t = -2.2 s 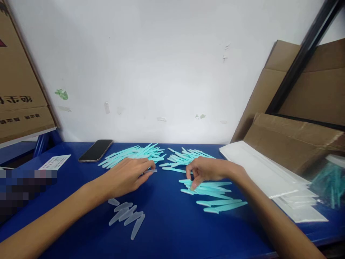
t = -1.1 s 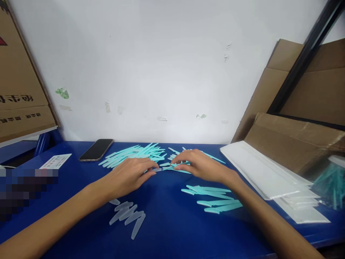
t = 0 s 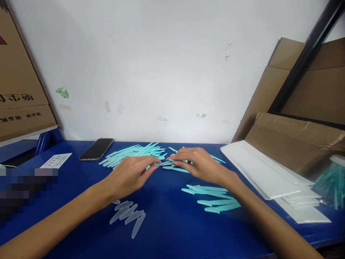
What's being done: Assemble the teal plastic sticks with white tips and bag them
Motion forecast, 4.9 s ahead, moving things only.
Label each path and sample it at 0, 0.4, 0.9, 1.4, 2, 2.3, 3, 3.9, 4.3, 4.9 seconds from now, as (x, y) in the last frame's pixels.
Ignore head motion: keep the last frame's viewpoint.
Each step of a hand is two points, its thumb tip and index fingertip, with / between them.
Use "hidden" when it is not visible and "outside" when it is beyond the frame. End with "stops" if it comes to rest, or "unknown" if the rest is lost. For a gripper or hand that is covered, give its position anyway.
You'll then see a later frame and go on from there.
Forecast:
clear plastic cap: (158, 164) (158, 161) (158, 159) (158, 162) (156, 158) (158, 157) (158, 160) hidden hidden hidden
teal plastic stick: (176, 163) (173, 159) (172, 157) (171, 163) (170, 157) (171, 155) (170, 157) hidden hidden hidden
clear plastic cap: (128, 212) (128, 212) (128, 212) (128, 212) (128, 212) (128, 212) (128, 212) (128, 212) (132, 208) (147, 168)
left hand: (157, 167)/(161, 163) (157, 161)/(163, 161) (156, 157)/(160, 158) (158, 159)/(163, 162) (156, 155)/(159, 158) (155, 155)/(159, 155) (159, 157)/(161, 159) (141, 199)/(142, 196) (142, 207)/(142, 206) (154, 165)/(153, 166)
right hand: (176, 163)/(166, 160) (179, 160)/(167, 156) (182, 156)/(167, 155) (180, 160)/(163, 161) (186, 152)/(172, 150) (191, 157)/(172, 149) (191, 156)/(169, 148) (180, 154)/(176, 153) (179, 155)/(174, 154) (180, 154)/(173, 147)

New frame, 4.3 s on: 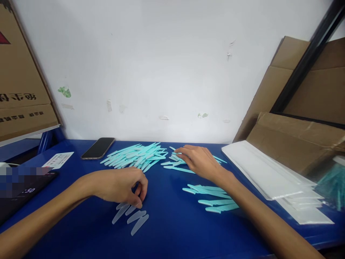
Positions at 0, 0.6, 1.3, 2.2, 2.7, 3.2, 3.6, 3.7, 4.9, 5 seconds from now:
clear plastic cap: (133, 206) (149, 168) (158, 157) (162, 166) (151, 145) hidden hidden hidden hidden hidden
teal plastic stick: hidden (182, 151) (177, 157) (175, 165) (167, 143) hidden hidden hidden hidden hidden
teal plastic stick: hidden hidden hidden hidden (209, 189) (209, 189) (205, 187) (204, 185) (185, 165) (185, 166)
left hand: (143, 206)/(143, 205) (155, 165)/(154, 166) (158, 159)/(162, 158) (164, 166)/(164, 156) (149, 149)/(152, 146) (137, 153)/(139, 151) (145, 165)/(142, 169) (141, 186)/(140, 185) (149, 178)/(148, 181) (143, 181)/(139, 183)
right hand: (180, 155)/(176, 153) (181, 154)/(174, 147) (174, 162)/(168, 157) (167, 168)/(164, 155) (180, 151)/(177, 143) (207, 199)/(201, 184) (197, 192)/(197, 189) (195, 188)/(196, 187) (181, 163)/(178, 166) (181, 164)/(178, 167)

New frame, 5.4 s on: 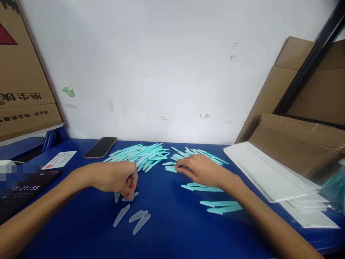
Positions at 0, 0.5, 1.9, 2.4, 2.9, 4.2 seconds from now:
clear plastic cap: (130, 196) (153, 163) (183, 149) hidden hidden hidden
teal plastic stick: (186, 170) (180, 165) (195, 152) hidden hidden hidden
clear plastic cap: (117, 196) (117, 196) (117, 196) (123, 196) (148, 168) (156, 160)
teal plastic stick: (205, 186) (205, 186) (205, 186) (205, 186) (208, 185) (185, 166)
left hand: (132, 199)/(129, 198) (158, 163)/(157, 167) (143, 164)/(125, 173) (136, 188)/(121, 191) (153, 175)/(149, 179) (159, 153)/(153, 159)
right hand: (180, 169)/(179, 172) (176, 168)/(173, 163) (188, 150)/(189, 150) (191, 152)/(191, 152) (204, 192)/(201, 183) (175, 166)/(181, 172)

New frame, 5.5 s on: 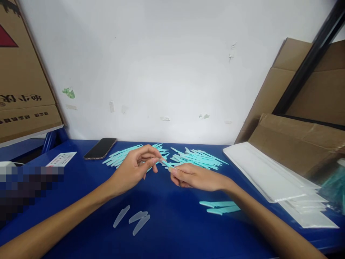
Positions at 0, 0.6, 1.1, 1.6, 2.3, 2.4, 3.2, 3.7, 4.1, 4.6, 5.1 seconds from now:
clear plastic cap: (161, 160) (162, 158) (164, 164) (166, 165) (190, 143) (189, 148) hidden hidden hidden hidden hidden
teal plastic stick: (176, 170) (177, 168) (180, 168) (180, 168) (202, 146) (200, 151) hidden hidden hidden hidden hidden
clear plastic cap: (141, 224) (141, 224) (141, 224) (141, 224) (141, 224) (141, 224) (153, 202) (158, 176) (159, 169) (164, 170) (177, 149)
teal plastic stick: (194, 180) (194, 180) (194, 180) (194, 180) (194, 180) (194, 180) (194, 180) (190, 169) (182, 168) (180, 171) (190, 152)
left hand: (162, 158)/(161, 159) (160, 156)/(161, 158) (164, 161)/(164, 160) (164, 160)/(165, 161) (145, 209)/(149, 195) (143, 228)/(151, 205) (153, 203)/(150, 205) (156, 177)/(154, 181) (156, 170)/(156, 172) (162, 168)/(164, 173) (152, 191)/(145, 189)
right hand: (172, 170)/(179, 188) (174, 168)/(182, 186) (177, 167)/(177, 171) (173, 166)/(169, 169) (197, 145)/(197, 146) (196, 148)/(196, 149) (189, 166)/(190, 164) (183, 169)/(184, 169) (175, 168)/(175, 168) (172, 171)/(169, 170) (185, 151)/(185, 151)

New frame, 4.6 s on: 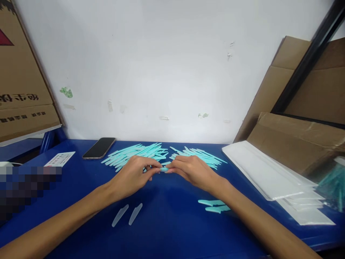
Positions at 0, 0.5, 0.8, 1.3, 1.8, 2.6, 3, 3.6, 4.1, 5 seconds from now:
clear plastic cap: (163, 169) (176, 149) hidden hidden hidden hidden hidden hidden hidden hidden
teal plastic stick: (178, 170) (188, 151) hidden hidden hidden hidden hidden hidden hidden hidden
clear plastic cap: (135, 214) (135, 214) (135, 210) (130, 208) (148, 189) (156, 177) (158, 165) (163, 167) (162, 174) (182, 153)
teal plastic stick: (217, 202) (217, 202) (217, 202) (217, 202) (220, 200) (210, 188) (183, 168) (180, 167) (177, 173) (194, 156)
clear plastic cap: (120, 215) (120, 215) (120, 215) (120, 215) (120, 215) (120, 215) (120, 215) (120, 215) (120, 215) (126, 211)
left hand: (160, 168)/(162, 172) (150, 190)/(144, 188) (143, 212)/(142, 206) (139, 206)/(137, 199) (150, 190)/(147, 192) (156, 177)/(156, 180) (158, 165)/(164, 164) (160, 167)/(166, 167) (165, 171)/(168, 163) (138, 207)/(118, 209)
right hand: (170, 171)/(168, 169) (184, 151)/(184, 150) (196, 149)/(198, 150) (194, 152)/(198, 152) (198, 199)/(197, 198) (198, 181)/(195, 182) (179, 167)/(175, 168) (171, 169)/(166, 163) (171, 175)/(164, 175) (187, 154)/(188, 154)

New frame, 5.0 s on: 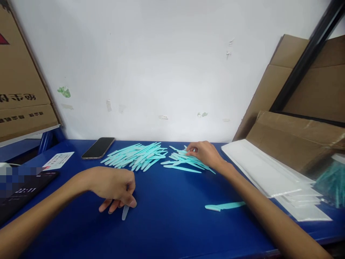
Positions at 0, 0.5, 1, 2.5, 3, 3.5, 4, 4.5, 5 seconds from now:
clear plastic cap: (126, 209) (131, 203) (150, 189) (158, 181) stops
teal plastic stick: (226, 206) (226, 206) (224, 207) (212, 209) (212, 209) (212, 209) (212, 209) (207, 198) (186, 177)
left hand: (139, 206)/(118, 208) (134, 204)/(133, 204) (151, 189)/(148, 192) (158, 182)/(158, 183) stops
right hand: (187, 153)/(188, 152) (198, 175)/(199, 169) (201, 215)/(203, 206) (194, 205)/(186, 199) (195, 201)/(191, 200) (193, 202)/(188, 202) (201, 210)/(196, 202) (191, 203)/(194, 198) (181, 175)/(178, 175)

